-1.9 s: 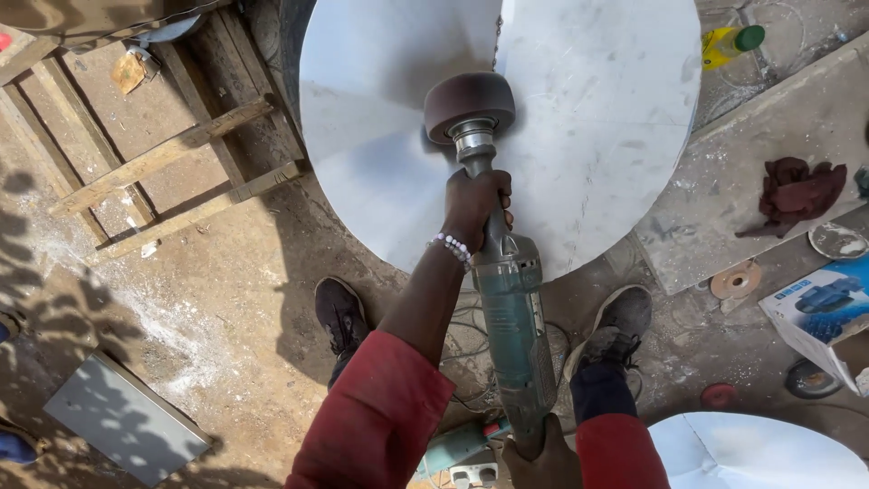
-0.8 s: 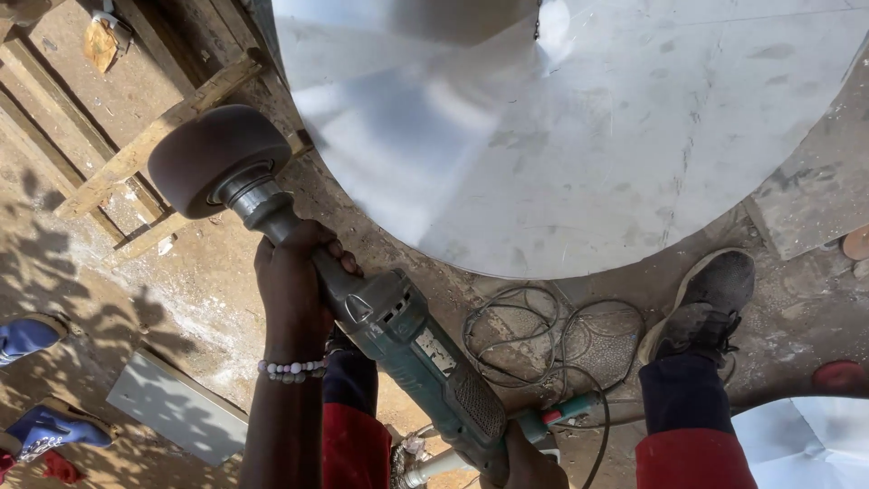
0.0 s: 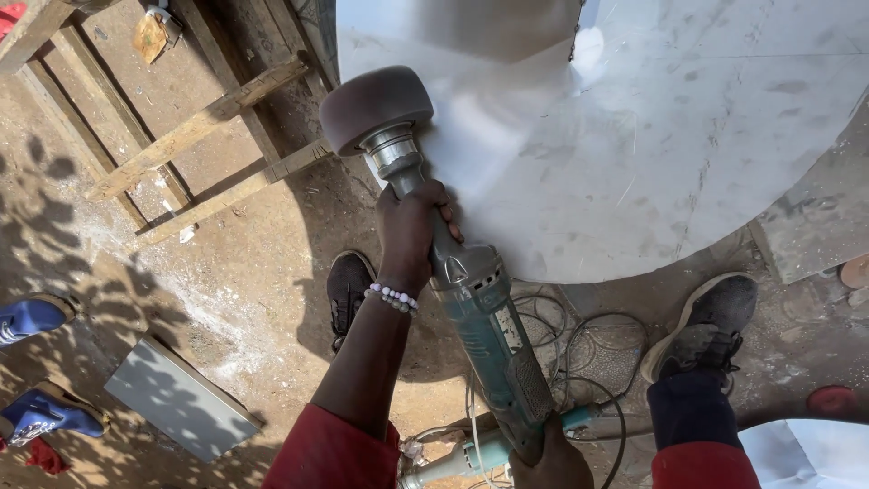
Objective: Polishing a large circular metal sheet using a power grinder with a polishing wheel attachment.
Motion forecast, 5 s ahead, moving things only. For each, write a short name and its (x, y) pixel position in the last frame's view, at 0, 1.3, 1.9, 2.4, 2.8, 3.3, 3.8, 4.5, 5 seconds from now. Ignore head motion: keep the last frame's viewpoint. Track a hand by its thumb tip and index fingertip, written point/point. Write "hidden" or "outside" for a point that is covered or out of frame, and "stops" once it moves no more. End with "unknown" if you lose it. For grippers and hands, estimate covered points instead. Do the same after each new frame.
teal grinder with polishing wheel: (467, 276) (519, 255) (548, 250) (414, 247) (574, 241) (403, 252) (464, 253) (510, 238) (480, 247)
left hand: (449, 195)/(437, 192) (529, 167)/(517, 161) (559, 161)/(552, 158) (400, 174)/(387, 169) (584, 158)/(576, 147) (398, 171)/(393, 164) (469, 159)/(462, 154) (524, 157)/(516, 151) (484, 157)/(478, 149)
right hand: (515, 443)/(552, 403) (498, 450)/(537, 417) (516, 437)/(544, 414) (461, 430)/(479, 398) (526, 435)/(547, 416) (431, 447)/(451, 414) (451, 445)/(481, 419) (465, 430)/(494, 421) (448, 440)/(476, 417)

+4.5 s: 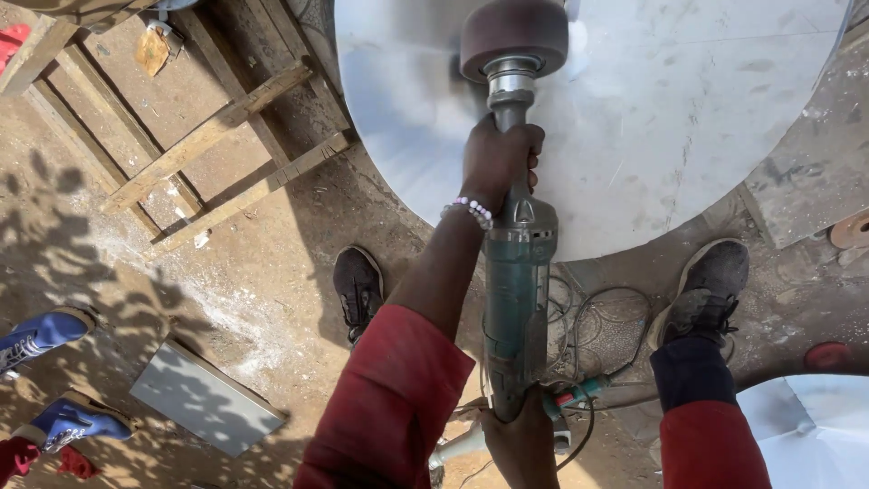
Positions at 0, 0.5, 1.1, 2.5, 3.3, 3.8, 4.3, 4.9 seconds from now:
teal grinder with polishing wheel: (520, 228) (492, 238) (386, 217) (624, 289) (598, 301) (503, 373) (459, 340) (452, 335)
large circular metal sheet: (581, 54) (581, 54) (581, 54) (581, 54) (581, 54) (581, 54) (622, 93) outside
left hand: (530, 152)/(522, 146) (492, 153)/(486, 147) (377, 133)/(367, 124) (569, 234)/(546, 218) (551, 247)/(524, 226) (450, 331)/(446, 335) (405, 303)/(403, 307) (394, 275)/(386, 279)
right hand: (488, 412)/(514, 402) (473, 422)/(497, 400) (424, 406)/(437, 379) (780, 441)/(777, 377) (745, 447)/(738, 398) (854, 98)/(838, 110) (821, 239)/(851, 208) (553, 419)/(566, 378)

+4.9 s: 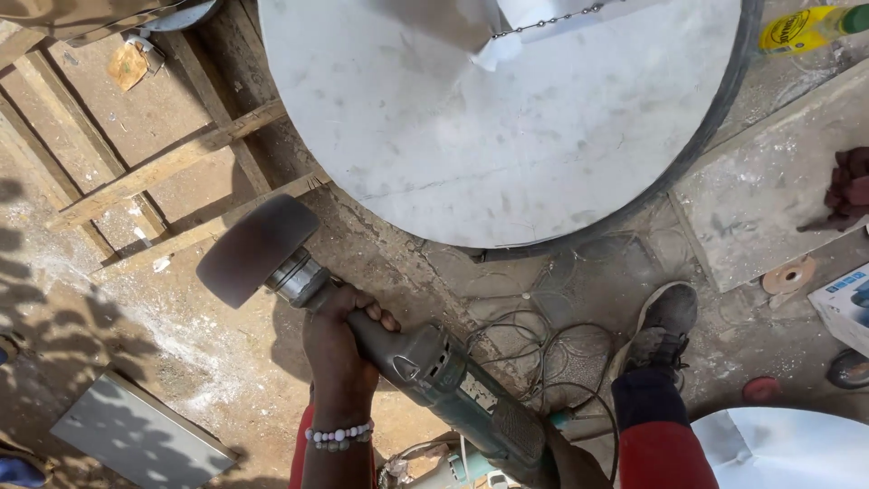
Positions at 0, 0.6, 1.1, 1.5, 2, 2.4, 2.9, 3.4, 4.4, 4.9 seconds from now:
teal grinder with polishing wheel: (424, 364) (559, 181) (441, 241) (462, 227) (427, 245) (493, 215) (383, 254) (512, 204) (410, 231) (516, 204)
left hand: (370, 303)/(362, 307) (544, 96)/(533, 97) (411, 168)/(404, 171) (427, 149)/(410, 149) (396, 171)/(380, 170) (467, 131)/(455, 131) (350, 176)/(336, 175) (502, 116)/(492, 111) (391, 145)/(376, 138) (503, 115)/(499, 115)
right hand: (520, 448)/(531, 407) (606, 372)/(628, 354) (524, 406)/(538, 371) (539, 396)/(555, 365) (515, 406)/(529, 374) (546, 391)/(566, 371) (481, 417)/(489, 389) (525, 394)/(546, 381) (458, 412)/(472, 388) (512, 394)/(530, 388)

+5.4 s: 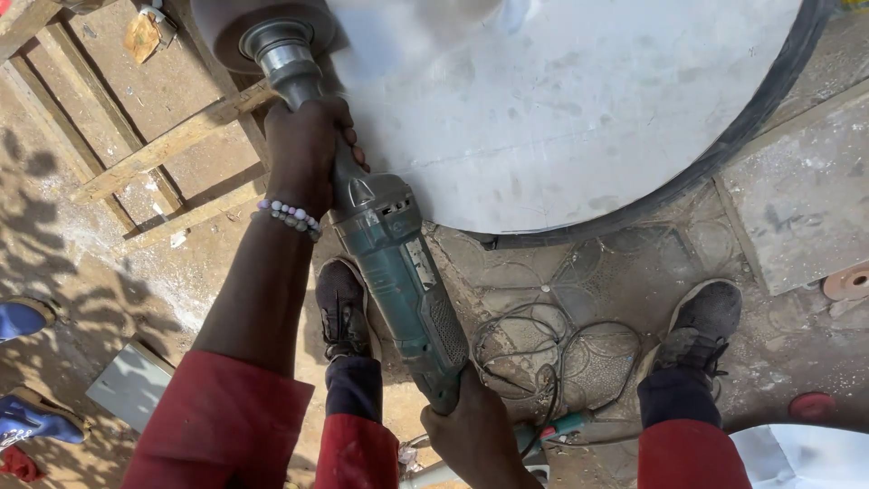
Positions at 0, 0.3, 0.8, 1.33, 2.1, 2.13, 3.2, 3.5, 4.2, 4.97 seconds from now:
teal grinder with polishing wheel: (376, 215) (529, 204) (372, 225) (423, 213) (467, 209) (447, 210) (320, 199) (483, 213) (369, 188) (315, 168)
left hand: (353, 127)/(336, 123) (525, 95)/(516, 92) (346, 135)/(329, 126) (412, 115)/(398, 107) (468, 105)/(458, 100) (443, 108)/(435, 104) (301, 103)/(286, 90) (488, 107)/(474, 97) (364, 81)/(356, 72) (303, 56)/(290, 40)
right hand: (439, 414)/(451, 391) (498, 396)/(524, 391) (431, 418)/(444, 393) (444, 411)/(459, 392) (455, 405)/(472, 396) (447, 407)/(463, 394) (368, 391)/(383, 358) (437, 401)/(452, 393) (370, 393)/(387, 373) (328, 369)/(348, 348)

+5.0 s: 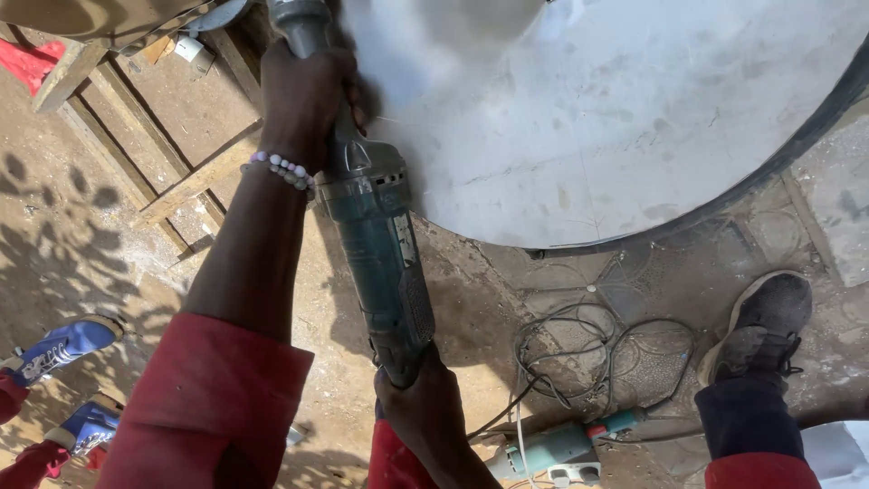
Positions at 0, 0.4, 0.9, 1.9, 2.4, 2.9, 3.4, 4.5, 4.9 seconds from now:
teal grinder with polishing wheel: (363, 182) (517, 212) (518, 206) (516, 269) (634, 187) (573, 230) (521, 261) (545, 232) (557, 222)
left hand: (348, 74)/(334, 59) (527, 100)/(517, 90) (508, 104)/(496, 98) (461, 207)/(440, 206) (587, 105)/(573, 105) (520, 154)/(499, 147) (473, 189)/(456, 187) (496, 156)/(476, 152) (517, 139)/(502, 137)
right hand: (384, 375)/(401, 353) (482, 412)/(498, 402) (534, 416)/(549, 390) (650, 412)/(653, 369) (712, 376)/(741, 349) (683, 399)/(696, 366) (642, 411)/(649, 367) (641, 400)/(660, 371) (640, 399)/(654, 363)

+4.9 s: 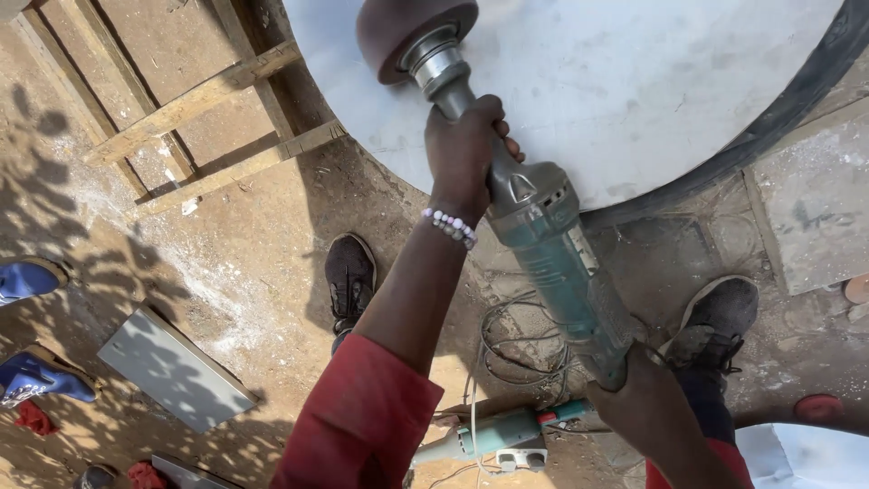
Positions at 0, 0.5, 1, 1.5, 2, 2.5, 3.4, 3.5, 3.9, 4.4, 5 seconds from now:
teal grinder with polishing wheel: (532, 204) (587, 170) (464, 262) (663, 145) (549, 231) (531, 236) (522, 267) (519, 272) (683, 135) (475, 337) (459, 339)
large circular metal sheet: (551, 14) (551, 14) (551, 14) (551, 14) (551, 14) (551, 14) (551, 14) (551, 14) (551, 14) (551, 14) outside
left hand: (501, 110)/(486, 107) (551, 73)/(535, 73) (425, 193)/(411, 192) (619, 52)/(602, 57) (494, 159)/(473, 158) (480, 167)/(460, 162) (472, 200)/(452, 200) (464, 206)/(444, 206) (625, 36)/(603, 42) (417, 281)/(409, 287) (410, 292)/(403, 299)
right hand: (594, 386)/(611, 354) (635, 374)/(661, 360) (577, 419)/(594, 381) (723, 360)/(752, 332) (678, 394)/(686, 354) (660, 385)/(670, 349) (668, 411)/(671, 365) (667, 420)/(666, 376) (761, 346)/(793, 312) (636, 458)/(626, 411) (833, 42)/(838, 72)

